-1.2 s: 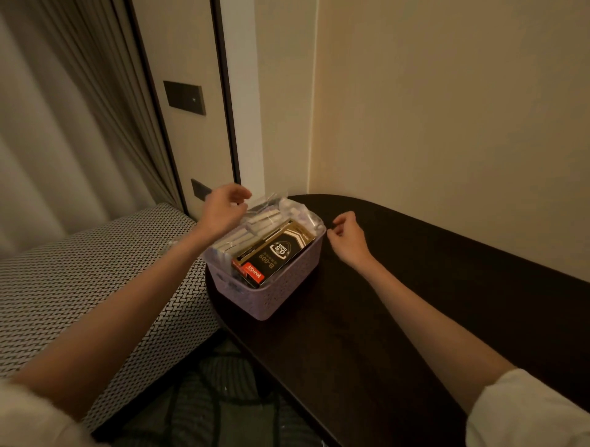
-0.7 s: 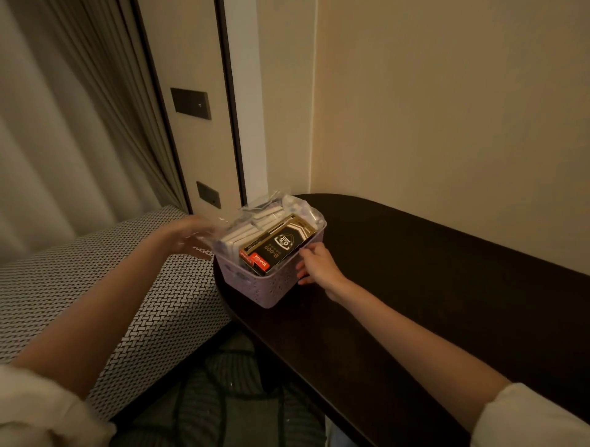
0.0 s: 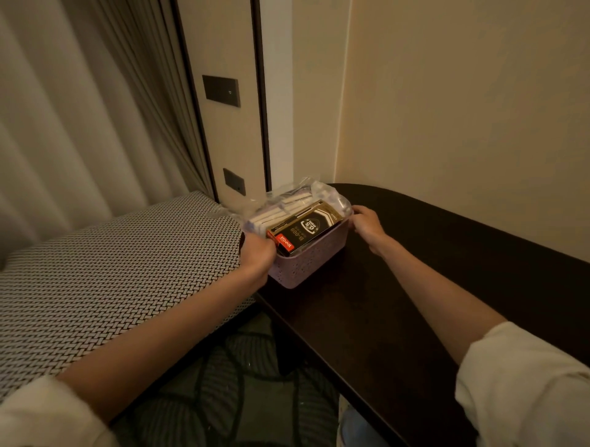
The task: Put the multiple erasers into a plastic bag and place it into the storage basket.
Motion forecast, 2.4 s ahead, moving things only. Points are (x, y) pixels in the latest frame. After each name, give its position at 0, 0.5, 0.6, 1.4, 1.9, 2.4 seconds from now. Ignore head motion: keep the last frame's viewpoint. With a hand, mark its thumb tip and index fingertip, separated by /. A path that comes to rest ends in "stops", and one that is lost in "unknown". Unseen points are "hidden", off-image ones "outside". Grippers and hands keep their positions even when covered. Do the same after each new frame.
purple storage basket filled with stationery: (298, 237) (347, 220) (357, 219) (384, 223) (401, 198) (405, 190)
left hand: (268, 231)/(267, 226) (310, 200)/(316, 203) (324, 200)/(317, 196) (348, 204)/(346, 205) (369, 183)/(373, 183) (370, 174)/(375, 177)
right hand: (346, 218)/(350, 207) (396, 214)/(401, 216) (405, 217)/(408, 219) (424, 224)/(419, 227) (440, 202)/(440, 203) (442, 199)/(448, 197)

